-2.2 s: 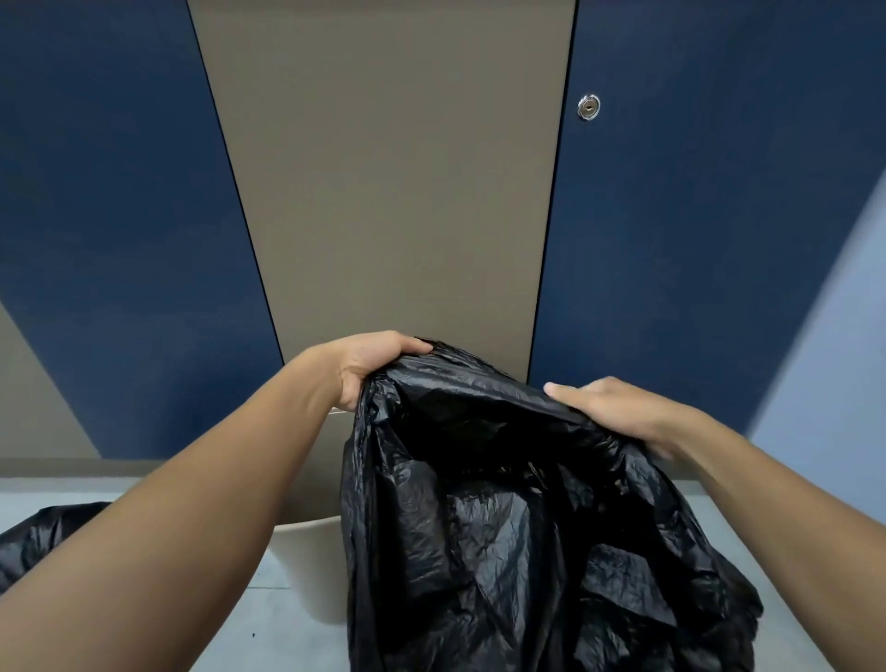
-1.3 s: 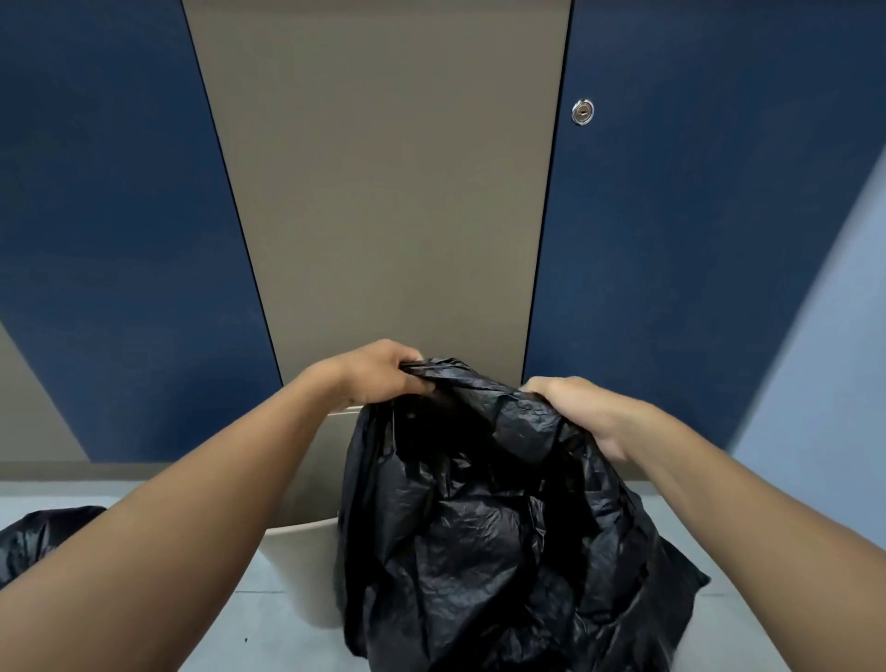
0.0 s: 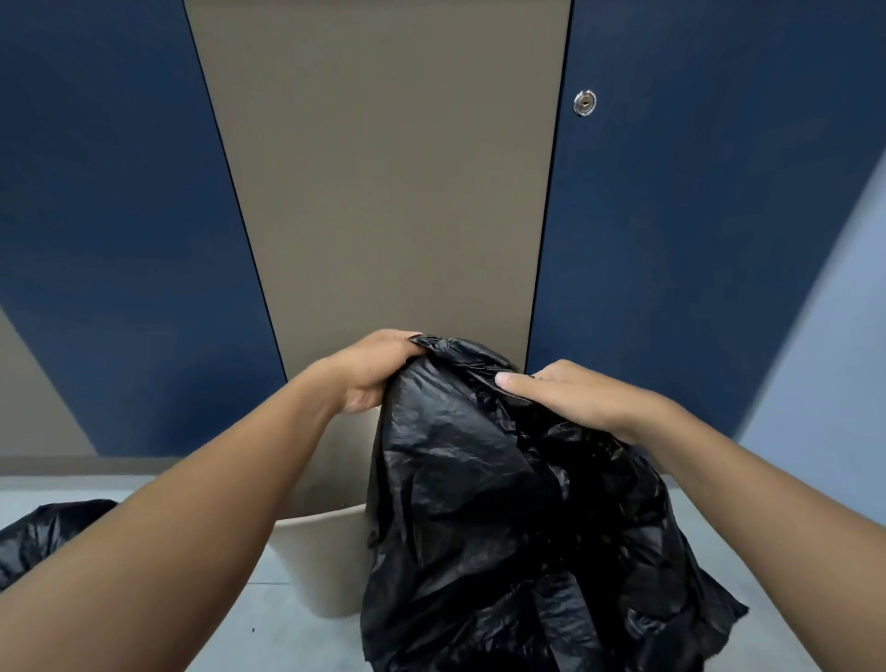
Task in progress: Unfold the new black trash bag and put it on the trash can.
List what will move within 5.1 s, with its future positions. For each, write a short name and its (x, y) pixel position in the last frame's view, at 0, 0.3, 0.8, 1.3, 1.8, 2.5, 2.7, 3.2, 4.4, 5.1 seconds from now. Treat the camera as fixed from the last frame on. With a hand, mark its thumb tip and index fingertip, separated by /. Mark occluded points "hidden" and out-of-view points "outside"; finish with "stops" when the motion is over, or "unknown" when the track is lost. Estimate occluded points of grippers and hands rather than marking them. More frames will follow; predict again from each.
open black trash bag: (526, 520) (511, 504) (533, 519) (545, 524) (547, 519) (514, 513) (510, 513) (495, 521) (513, 529) (469, 529)
left hand: (434, 358)/(452, 367) (458, 358)/(462, 370) (454, 364)/(461, 395) (445, 378)/(445, 402) (478, 436)/(488, 394) (472, 395)/(460, 371) (458, 364)/(449, 380) (459, 361)/(468, 385) (434, 400)/(419, 432) (426, 374)/(431, 409)
right hand: (497, 366)/(532, 409) (537, 312)/(529, 341) (563, 373)/(616, 390) (586, 358)/(575, 363) (573, 343)/(583, 360) (572, 371)/(628, 396) (579, 378)/(600, 410) (558, 388)/(546, 352) (625, 412)/(615, 418) (553, 456)/(543, 371)

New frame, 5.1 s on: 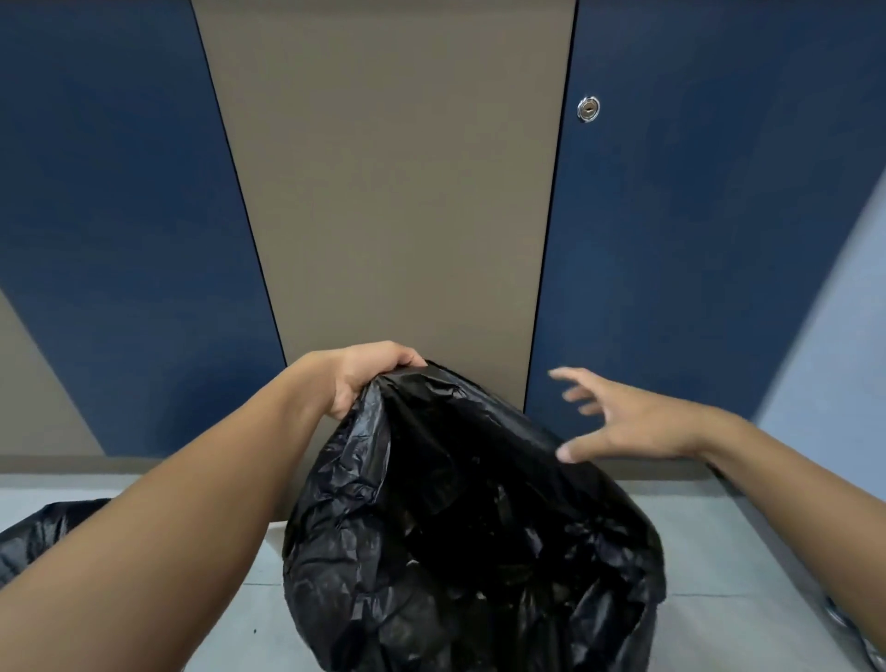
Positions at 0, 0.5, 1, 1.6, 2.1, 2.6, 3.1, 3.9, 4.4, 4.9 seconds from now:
open black trash bag: (471, 533) (498, 538) (530, 504) (510, 525) (519, 525) (500, 532) (470, 536) (514, 540) (488, 540) (485, 527)
left hand: (429, 378)/(433, 412) (465, 429)/(444, 425) (460, 346)/(457, 365) (430, 359)/(440, 371) (407, 382)/(403, 391) (421, 400)/(425, 418) (422, 399)/(421, 422) (462, 367)/(454, 405) (445, 392)/(445, 416) (431, 386)/(443, 394)
right hand: (555, 461)/(546, 375) (577, 400)/(586, 419) (575, 374)/(569, 374) (534, 442)/(561, 441) (549, 392)/(560, 404) (585, 382)/(577, 417) (507, 456)/(502, 411) (542, 415)/(551, 431) (513, 451)/(523, 370) (569, 410)/(585, 406)

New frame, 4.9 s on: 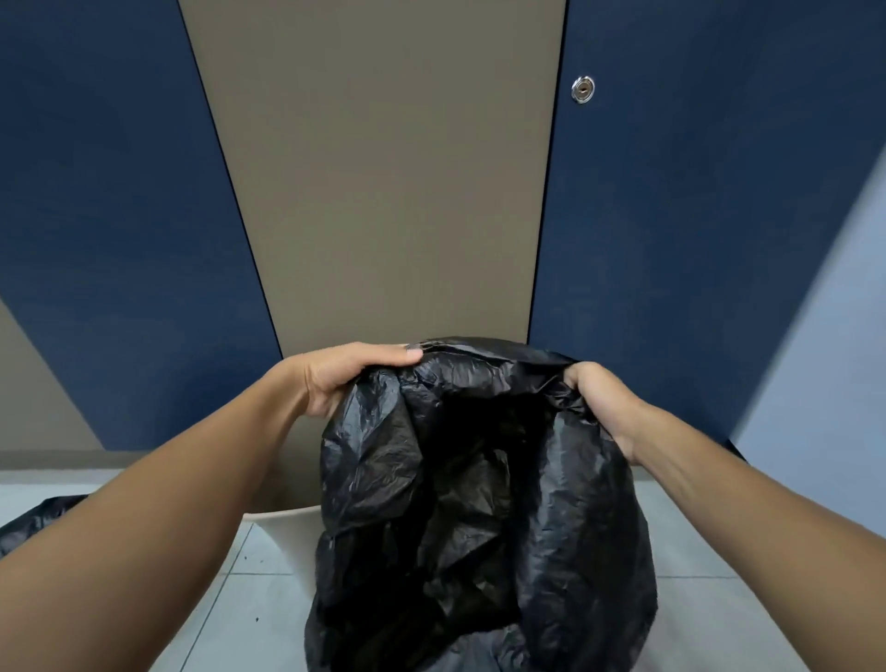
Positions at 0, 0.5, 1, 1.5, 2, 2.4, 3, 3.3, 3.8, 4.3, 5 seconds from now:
open black trash bag: (482, 513) (510, 522) (481, 490) (413, 516) (456, 503) (450, 515) (487, 514) (492, 516) (414, 493) (424, 487) (338, 386)
left hand: (426, 373)/(438, 382) (430, 374)/(436, 395) (435, 299)/(463, 288) (493, 357)/(493, 374) (407, 364)/(418, 375) (435, 422)/(442, 399) (398, 363)/(401, 382) (425, 406)/(418, 403) (411, 336)/(415, 362) (383, 316)/(401, 324) (140, 179)/(174, 182)
right hand: (565, 396)/(580, 392) (553, 417)/(545, 443) (558, 398)/(540, 387) (522, 383)/(491, 357) (528, 361)/(508, 390) (528, 388)/(518, 402) (567, 372)/(551, 404) (576, 379)/(570, 414) (500, 475)/(538, 384) (538, 415)/(523, 418) (420, 244)/(402, 249)

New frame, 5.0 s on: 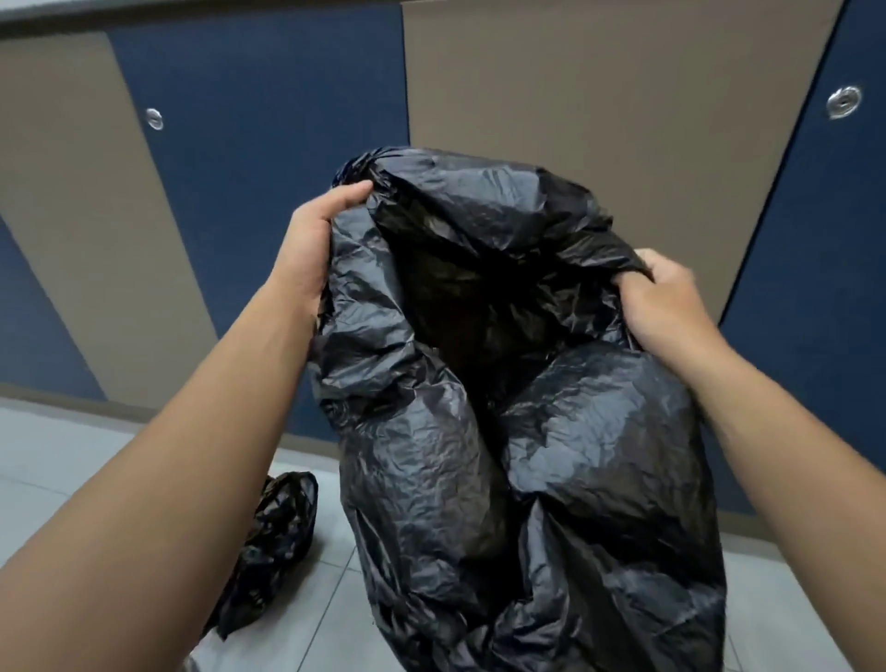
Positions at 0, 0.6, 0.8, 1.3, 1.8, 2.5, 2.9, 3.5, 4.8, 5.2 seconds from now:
open black trash bag: (519, 416) (482, 497) (482, 516) (468, 568) (449, 587) (461, 590) (466, 605) (480, 607) (521, 633) (458, 608)
left hand: (372, 194)/(399, 197) (365, 370)/(360, 358) (376, 373)/(348, 358) (432, 474)/(432, 437) (406, 523)/(398, 487) (426, 465)/(408, 460) (435, 473)/(410, 463) (449, 478)/(420, 456) (455, 472)/(451, 444) (448, 504)/(452, 512)
right hand: (618, 272)/(595, 275) (443, 397)/(440, 373) (443, 520)/(441, 462) (451, 616)/(433, 534) (441, 628)/(414, 554) (446, 639)/(446, 609) (456, 611)/(460, 583) (454, 580)/(445, 513) (499, 472)/(502, 459) (463, 542)/(450, 511)

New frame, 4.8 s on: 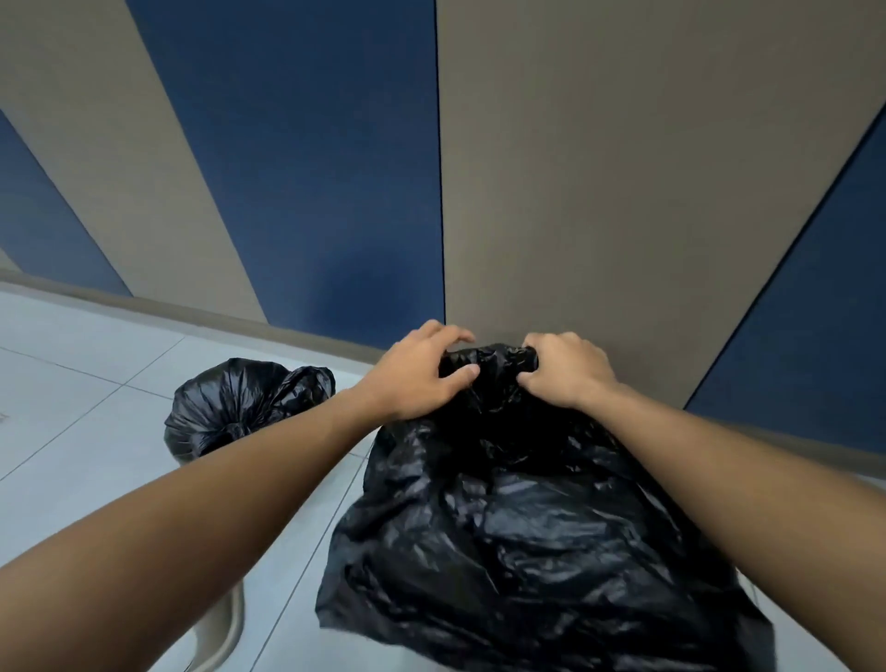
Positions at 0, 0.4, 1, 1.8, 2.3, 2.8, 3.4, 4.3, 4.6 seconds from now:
open black trash bag: (533, 527) (471, 500) (488, 500) (515, 501) (526, 504) (520, 495) (522, 502) (515, 489) (514, 488)
left hand: (475, 372)/(472, 344) (465, 400)/(469, 410) (448, 530)/(444, 484) (440, 503)/(456, 475) (440, 504)/(428, 384) (448, 509)/(457, 424) (454, 623)/(507, 577) (468, 533)/(499, 536) (436, 537)/(492, 464)
right hand: (522, 376)/(526, 363) (479, 440)/(468, 411) (471, 545)/(473, 529) (451, 490)/(449, 493) (462, 481)/(462, 476) (473, 472)/(473, 467) (515, 547)/(500, 554) (478, 554)/(478, 544) (496, 510)/(496, 508)

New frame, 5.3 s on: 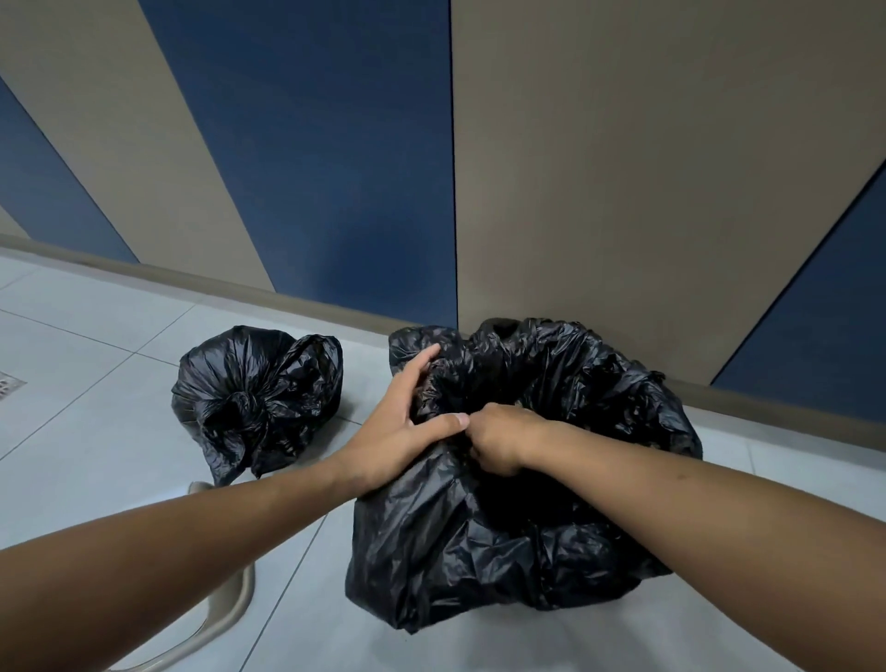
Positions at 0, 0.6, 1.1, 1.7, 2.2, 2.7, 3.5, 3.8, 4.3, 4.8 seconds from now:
open black trash bag: (523, 478) (534, 472) (558, 470) (541, 419) (534, 422) (541, 401) (544, 428) (535, 429) (548, 431) (540, 436)
left hand: (467, 422)/(444, 346) (466, 409)/(450, 366) (490, 548)/(504, 490) (536, 515)/(575, 413) (499, 477)/(553, 451) (597, 545)/(628, 427) (558, 385)/(561, 332) (447, 358)/(422, 336) (473, 416)/(468, 367) (467, 427)/(455, 336)
right hand: (476, 447)/(474, 443) (501, 395)/(494, 411) (506, 370)/(516, 341) (529, 337)/(532, 265) (501, 347)/(513, 341) (527, 308)/(529, 307) (529, 299)/(528, 302) (561, 308)/(564, 333) (556, 306)/(551, 313) (512, 382)/(558, 400)

